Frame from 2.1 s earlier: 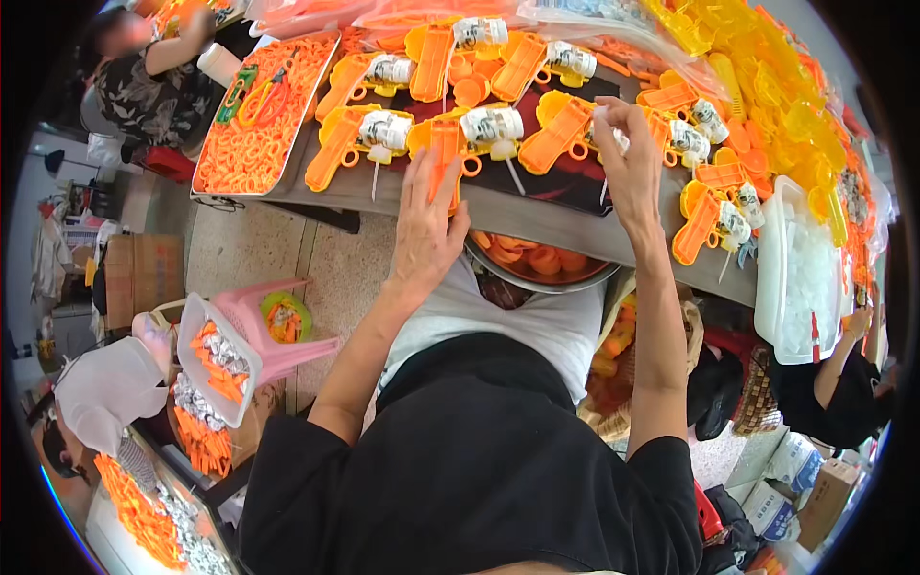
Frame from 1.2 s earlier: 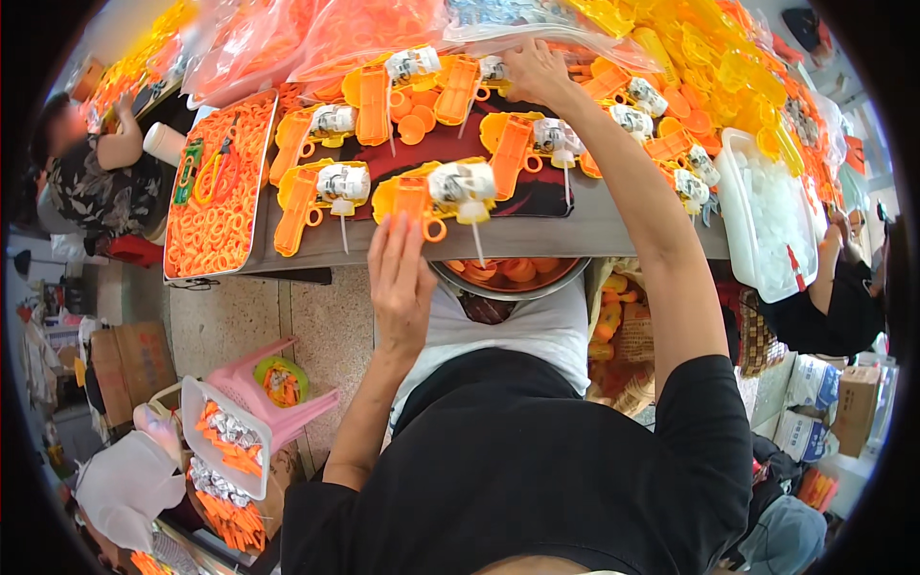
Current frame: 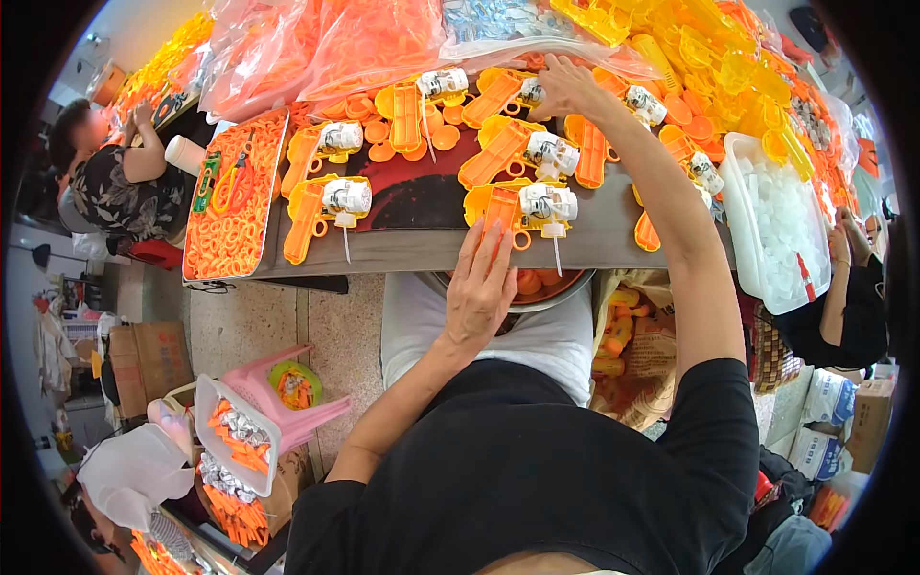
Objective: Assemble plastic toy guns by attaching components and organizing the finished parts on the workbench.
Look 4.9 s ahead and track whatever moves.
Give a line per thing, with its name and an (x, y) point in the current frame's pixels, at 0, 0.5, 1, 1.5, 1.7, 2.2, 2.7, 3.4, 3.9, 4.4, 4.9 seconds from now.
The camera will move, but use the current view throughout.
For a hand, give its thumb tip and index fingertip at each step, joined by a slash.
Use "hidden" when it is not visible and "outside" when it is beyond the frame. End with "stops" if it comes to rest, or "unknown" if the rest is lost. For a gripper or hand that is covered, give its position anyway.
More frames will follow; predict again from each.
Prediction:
orange and yellow toy gun with white mechanism: (519, 208) (525, 167) (520, 129) stops
orange and yellow toy gun with white mechanism: (517, 149) (506, 122) (498, 92) stops
orange and yellow toy gun with white mechanism: (510, 93) (585, 80) (537, 200) (421, 194) (439, 184) (421, 183) stops
small translucent white cap: hidden hidden hidden hidden hidden (538, 198) (532, 199) (501, 193) (491, 202) (459, 214) (434, 195)
left hand: (504, 273)/(508, 234) (508, 229)/(512, 189) (462, 151)/(466, 126) (414, 251)/(406, 220) (430, 247)/(414, 212) (408, 251)/(406, 209) (408, 255)/(416, 244) (473, 200)/(473, 194) (473, 205)/(472, 199) (461, 234)/(455, 203) (437, 209)/(432, 186)
right hand: (535, 118)/(551, 84) (613, 112)/(628, 75) (572, 228)/(587, 183) (458, 217)/(456, 168) (494, 216)/(495, 154) (531, 221)/(523, 174) (530, 213)/(534, 201) (517, 190)/(497, 177) (503, 197)/(486, 184) (468, 225)/(473, 216) (466, 240)/(467, 230)

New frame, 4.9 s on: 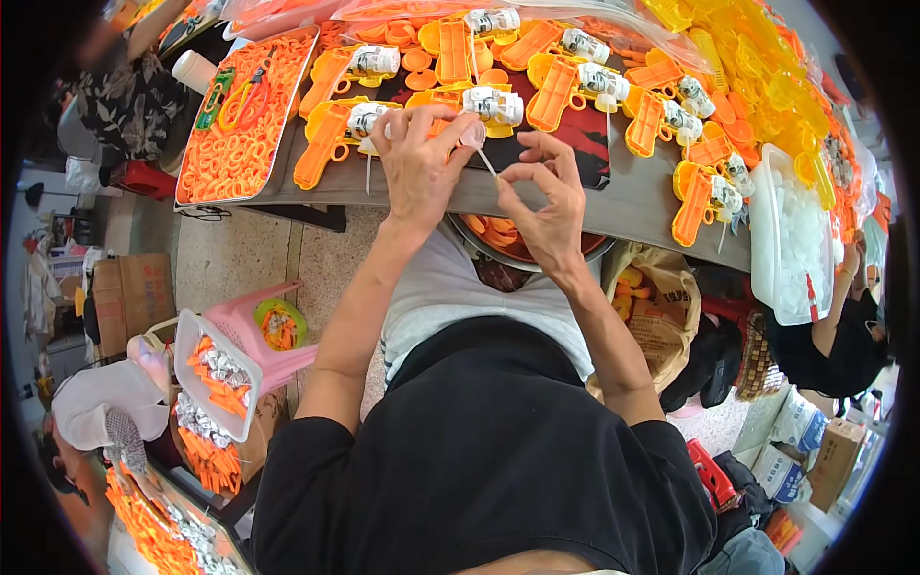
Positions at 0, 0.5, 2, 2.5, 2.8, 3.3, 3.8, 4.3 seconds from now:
small translucent white cap: (471, 134) (473, 161) (473, 161) (473, 161) (461, 163) (491, 136) (500, 143) (500, 143)
left hand: (472, 149)/(472, 124) (466, 107)/(478, 86) (460, 107)/(478, 80) (478, 139)/(484, 91) (462, 176)/(464, 155) (486, 148)/(492, 127) (474, 152)/(503, 143) (476, 149)/(471, 112)
right hand: (502, 186)/(505, 175) (510, 135)/(507, 72) (482, 127)/(503, 59) (490, 120)/(500, 100) (489, 120)/(498, 98) (489, 122)/(492, 96) (492, 124)/(491, 97) (486, 120)/(489, 97)

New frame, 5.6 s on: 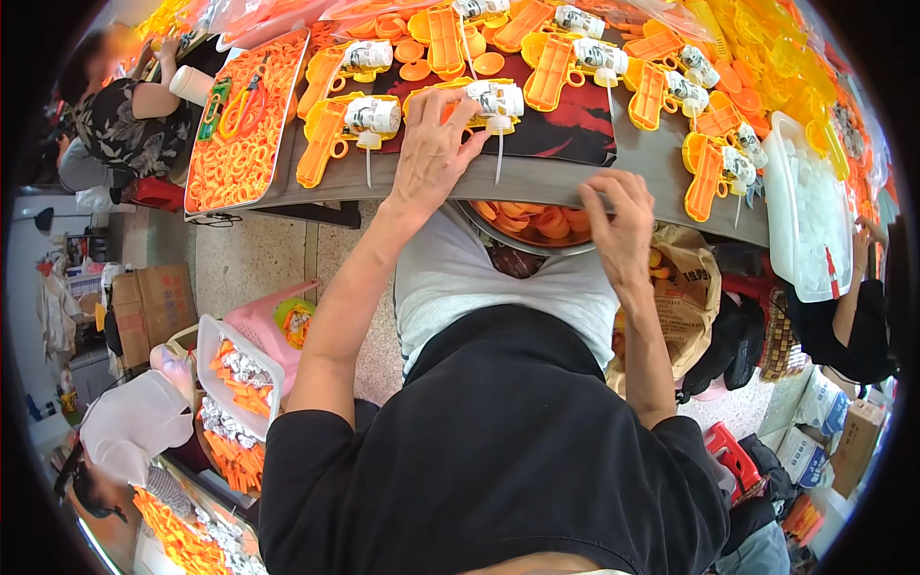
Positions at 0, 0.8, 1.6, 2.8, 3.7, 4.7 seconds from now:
orange and yellow toy gun with white mechanism: (463, 108) (514, 133) (642, 149) stops
small translucent white cap: (499, 125) (540, 162) (670, 178) stops
small translucent white cap: hidden hidden (760, 199) (555, 217) (533, 166) (521, 156)
left hand: (483, 137)/(480, 108) (468, 181)/(499, 144) (346, 146)/(346, 125) (423, 90)/(423, 80) (497, 152)/(503, 142) (503, 171)/(510, 147)
right hand: (587, 192)/(592, 186) (808, 263)/(811, 268) (760, 209)/(760, 201) (560, 231)/(561, 224) (557, 165)/(534, 150) (526, 158)/(525, 138)

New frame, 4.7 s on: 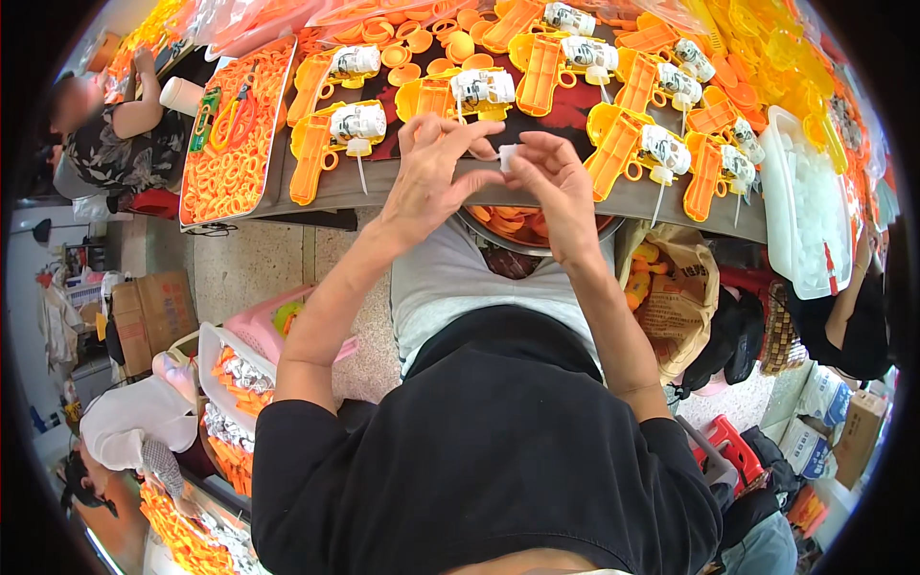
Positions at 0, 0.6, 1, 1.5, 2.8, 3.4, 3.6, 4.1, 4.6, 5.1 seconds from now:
orange and yellow toy gun with white mechanism: (561, 62) (561, 62) (561, 62) (561, 62) (561, 62) (561, 62) (561, 62) (537, 65) (566, 80) (538, 66)
orange and yellow toy gun with white mechanism: (453, 96) (453, 96) (453, 96) (452, 96) (451, 96) (456, 93) (442, 94) (434, 59) stops
small translucent white cap: (509, 158) (486, 139) (464, 133) (474, 100) (487, 113) (493, 111) (478, 113) (470, 70) stops
left hand: (492, 174)/(497, 150) (476, 144)/(486, 118) (458, 149)/(467, 121) (473, 116)/(471, 96) (459, 121)/(466, 99) (469, 123)/(473, 105) (443, 141)/(458, 104) (454, 102)/(459, 64) (527, 131)/(537, 93) (512, 113)/(519, 80)
right hand: (513, 160)/(513, 139) (494, 165)/(499, 154) (512, 103)/(525, 88) (481, 82)/(486, 64) (471, 93)/(480, 68) (479, 96)/(486, 74) (493, 87)/(505, 68) (551, 86)/(561, 52) outside (630, 1)/outside

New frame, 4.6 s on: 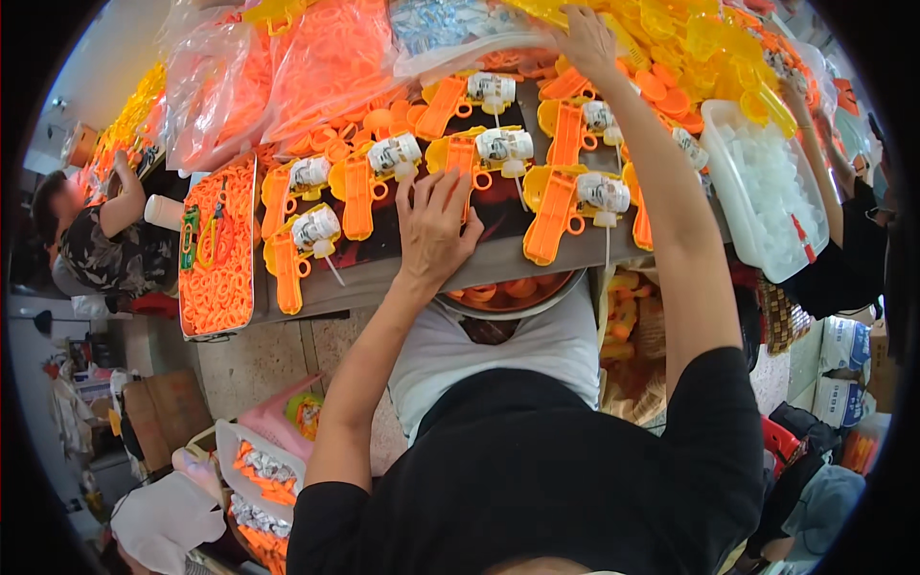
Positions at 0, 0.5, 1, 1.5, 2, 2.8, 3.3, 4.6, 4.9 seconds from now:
orange and yellow toy gun with white mechanism: (479, 155) (452, 151) (451, 143) stops
orange and yellow toy gun with white mechanism: (574, 201) (574, 201) (574, 201) (481, 231) (446, 234) (441, 227) (442, 233) (459, 248) (482, 268)
small translucent white cap: (607, 218) (607, 218) (607, 218) (513, 250) hidden hidden hidden hidden hidden
yellow toy gun shell half: (543, 11) (500, 32) (600, 58) (602, 127) (454, 210) (463, 213) (478, 213) (492, 239) (515, 270)
left hand: (456, 216)/(454, 179) (440, 202)/(437, 170) (553, 221)/(542, 165) (495, 270)/(496, 210) (402, 231)/(372, 178) (461, 232)/(471, 181) (453, 235)/(471, 183) (472, 258)/(502, 198) (485, 290)/(469, 177)
right hand: (540, 35)/(549, 25) (520, 47)/(528, 42) (614, 47)/(609, 42) (674, 143)/(639, 127) (492, 151)/(476, 159) (501, 232)/(493, 171) (501, 234)/(490, 176) (506, 245)/(506, 189) (527, 284)/(523, 221)

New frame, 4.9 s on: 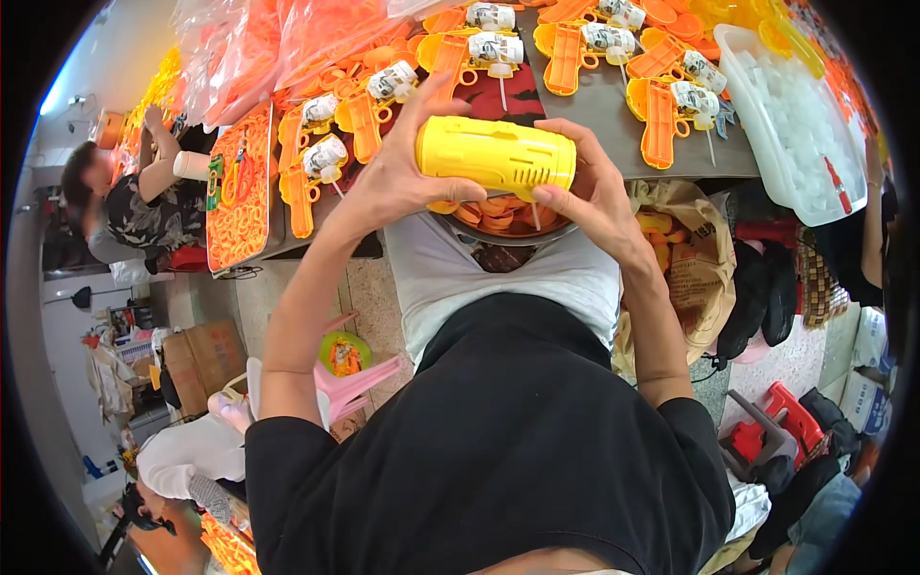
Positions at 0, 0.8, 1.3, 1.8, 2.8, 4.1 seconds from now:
orange and yellow toy gun with white mechanism: (486, 172) (467, 162) (461, 153) (417, 123) (241, 173) (240, 172)
yellow toy gun shell half: (494, 155) (449, 151) (436, 143) (377, 110) (221, 161) (229, 160)
left hand: (487, 194)/(472, 83) (501, 182)/(469, 133) (472, 187)/(446, 125) (450, 138)/(413, 85) (241, 165)/(218, 164) (234, 158)/(215, 152)
right hand: (532, 192)/(534, 131) (486, 169)/(472, 125) (497, 161)/(495, 108) (498, 177)/(507, 98) (565, 182)/(552, 162) (677, 76)/(673, 65)

